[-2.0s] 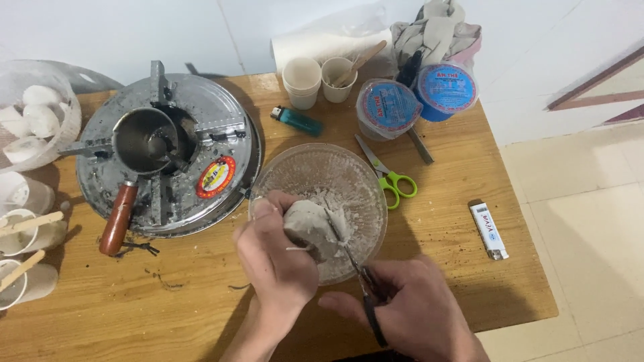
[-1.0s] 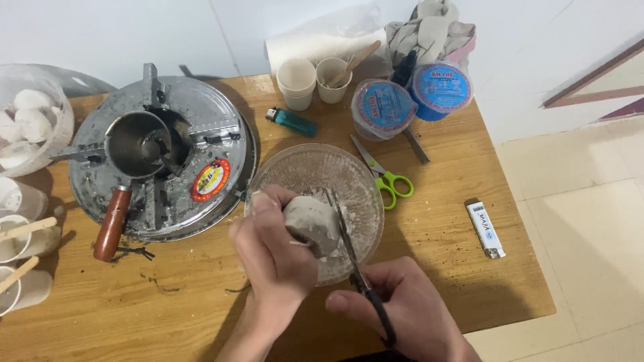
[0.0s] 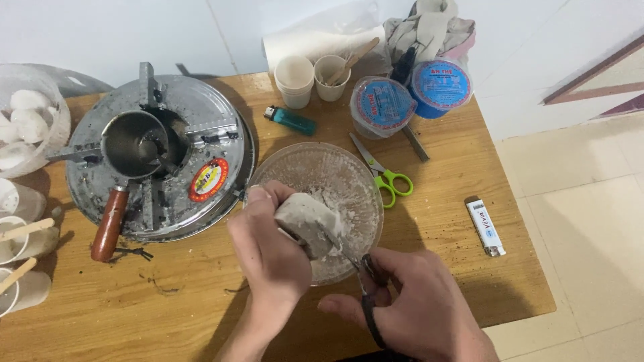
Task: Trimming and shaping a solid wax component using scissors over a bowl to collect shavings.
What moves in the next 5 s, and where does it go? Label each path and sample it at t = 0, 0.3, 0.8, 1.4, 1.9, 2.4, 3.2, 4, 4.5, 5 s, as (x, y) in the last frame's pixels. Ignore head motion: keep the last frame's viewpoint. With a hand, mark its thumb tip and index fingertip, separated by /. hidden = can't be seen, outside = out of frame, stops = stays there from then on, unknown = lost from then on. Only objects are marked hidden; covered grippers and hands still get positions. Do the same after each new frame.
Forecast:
grey-white wax candle: (307, 223) (318, 223) (307, 221) (307, 220) (299, 224) (307, 217) (326, 230) (316, 213) (317, 219) (319, 218)
black-handled scissors: (358, 268) (360, 269) (357, 271) (354, 267) (352, 265) (357, 262) (370, 250) (362, 260) stops
left hand: (257, 193)/(308, 223) (270, 192)/(306, 228) (252, 192)/(298, 218) (267, 199)/(283, 208) (254, 198)/(297, 221) (255, 187)/(304, 220) (329, 220)/(341, 214) (278, 178)/(303, 223) (275, 196)/(279, 200) (279, 200)/(289, 220)
right hand: (321, 305)/(381, 302) (326, 298)/(390, 304) (321, 307)/(383, 308) (315, 300)/(382, 304) (312, 303)/(378, 295) (327, 287)/(382, 300) (340, 275)/(343, 282) (326, 281)/(386, 295) (316, 298)/(370, 292) (327, 290)/(393, 301)

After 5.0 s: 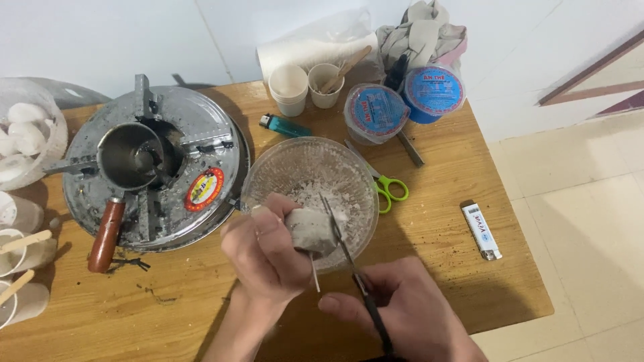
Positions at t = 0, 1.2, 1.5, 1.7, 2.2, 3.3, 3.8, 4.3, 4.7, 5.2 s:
grey-white wax candle: (310, 231) (311, 234) (312, 238) (309, 231) (316, 237) (311, 228) (302, 217) (302, 214) (319, 229) (314, 210)
black-handled scissors: (353, 269) (350, 265) (354, 264) (352, 264) (354, 269) (355, 262) (353, 266) (366, 255) (354, 262) (357, 261)
left hand: (270, 215)/(280, 233) (272, 236)/(298, 223) (274, 243)/(296, 228) (276, 237)/(289, 223) (284, 248)/(299, 229) (276, 235)/(295, 222) (268, 218)/(287, 219) (263, 211)/(284, 213) (291, 230)/(303, 221) (289, 210)/(292, 217)
right hand: (321, 302)/(388, 312) (327, 300)/(363, 298) (320, 297)/(389, 293) (322, 290)/(390, 294) (320, 309)/(358, 296) (320, 303)/(373, 296) (316, 292)/(397, 295) (329, 276)/(400, 291) (316, 304)/(373, 293) (322, 282)/(397, 292)

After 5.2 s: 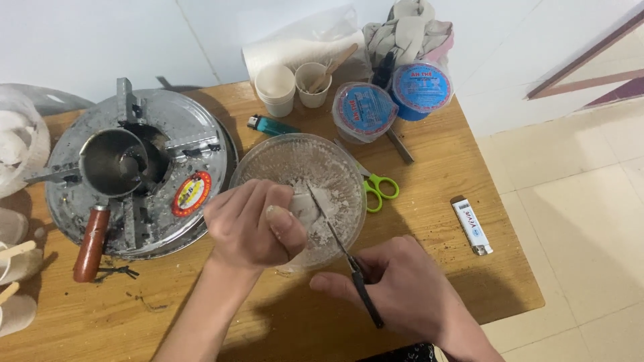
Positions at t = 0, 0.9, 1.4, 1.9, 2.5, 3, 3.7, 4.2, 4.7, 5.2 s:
grey-white wax candle: (303, 210) (285, 214) (288, 210) (289, 212) (293, 208) (293, 209) (251, 231) (252, 247) (241, 298) (260, 224)
black-handled scissors: (349, 259) (349, 252) (343, 259) (340, 261) (342, 265) (339, 261) (371, 185) (352, 234) (357, 281) (352, 207)
clear plastic bowl with wax shavings: (298, 201) (298, 201) (298, 201) (298, 201) (298, 201) (298, 201) (298, 201) (287, 241) (290, 300) (272, 292)
left hand: (276, 211)/(281, 217) (235, 178)/(279, 208) (244, 178)/(269, 211) (251, 181)/(264, 215) (255, 176)/(269, 236) (258, 176)/(270, 233) (219, 192)/(235, 238) (220, 208)/(238, 265) (208, 254)/(234, 312) (239, 170)/(249, 216)
right hand: (315, 282)/(389, 289) (315, 306)/(370, 287) (312, 288)/(386, 287) (307, 303)/(370, 293) (320, 301)/(345, 304) (310, 287)/(376, 298) (397, 195)/(428, 194) (391, 212)/(402, 211) (396, 273)/(401, 259) (342, 237)/(381, 190)

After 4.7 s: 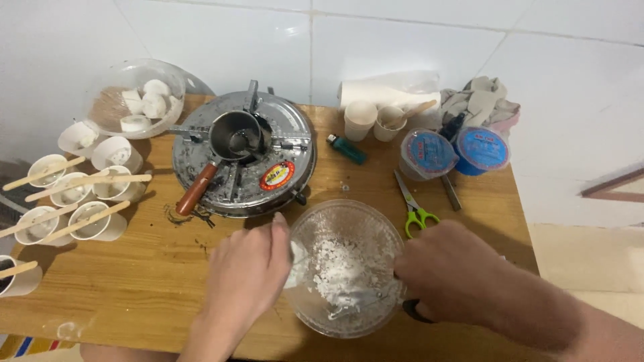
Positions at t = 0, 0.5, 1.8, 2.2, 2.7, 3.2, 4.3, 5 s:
grey-white wax candle: (295, 263) (333, 206) (333, 215) (328, 211) (331, 219) (337, 222) (344, 231) (335, 221)
black-handled scissors: (387, 290) (406, 218) (379, 227) (382, 224) (382, 224) (380, 231) (382, 235) (385, 243)
left hand: (281, 220)/(286, 273) (331, 162)/(326, 198) (322, 173)/(311, 223) (318, 167)/(306, 219) (321, 172)/(308, 219) (325, 179)/(318, 231) (331, 185)/(321, 228) (312, 183)/(319, 222)
right hand: (425, 292)/(432, 282) (391, 240)/(434, 211) (367, 227)/(414, 229) (380, 218)/(425, 232) (360, 232)/(413, 215) (362, 236)/(413, 227) (360, 246)/(409, 224) (365, 261)/(419, 256)

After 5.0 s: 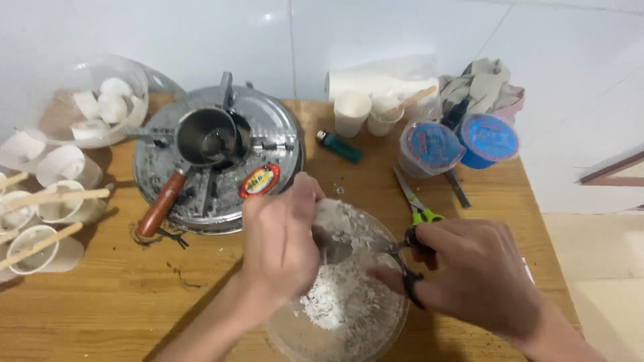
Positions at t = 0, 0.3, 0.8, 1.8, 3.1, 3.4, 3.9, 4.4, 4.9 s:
grey-white wax candle: (332, 231) (333, 254) (351, 263) (316, 266) (327, 258) (334, 264) (330, 285) (331, 287) (323, 271)
black-handled scissors: (392, 250) (400, 286) (385, 311) (391, 316) (365, 314) (372, 319) (383, 301) (380, 296) (370, 304)
left hand: (299, 185)/(311, 232) (301, 221)/(327, 251) (315, 238)/(324, 271) (289, 220)/(315, 263) (290, 226)/(305, 263) (296, 232)/(306, 273) (311, 220)/(306, 277) (315, 236)/(299, 280) (294, 216)/(301, 261)
right hand: (370, 274)/(435, 264) (367, 331)/(426, 310) (354, 341)/(416, 344) (363, 336)/(418, 353) (333, 337)/(403, 356) (337, 348)/outside (354, 327)/(419, 294) (352, 320)/(423, 299) (342, 331)/(412, 338)

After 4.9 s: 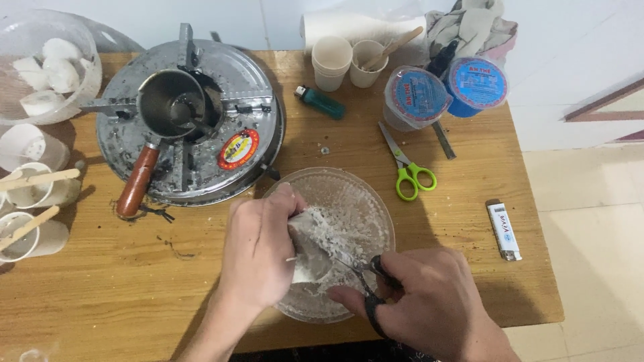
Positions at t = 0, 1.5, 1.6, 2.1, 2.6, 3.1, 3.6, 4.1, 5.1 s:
grey-white wax candle: (311, 246) (312, 221) (310, 221) (311, 237) (310, 237) (300, 238) (313, 241) (311, 239) (307, 234)
black-handled scissors: (358, 268) (366, 245) (363, 250) (362, 248) (357, 256) (351, 266) (362, 259) (360, 268) (357, 262)
left hand: (278, 196)/(289, 238) (287, 181)/(326, 187) (283, 178)/(326, 199) (282, 178)/(324, 208) (279, 179)/(323, 231) (266, 181)/(310, 221) (276, 191)/(320, 226) (279, 198)/(313, 222) (262, 208)/(304, 215)
right hand: (334, 295)/(397, 296) (342, 262)/(403, 269) (337, 263)/(397, 269) (338, 265)/(393, 244) (333, 271)/(386, 260) (329, 280)/(391, 293) (336, 276)/(395, 266) (340, 281)/(405, 291) (335, 277)/(400, 288)

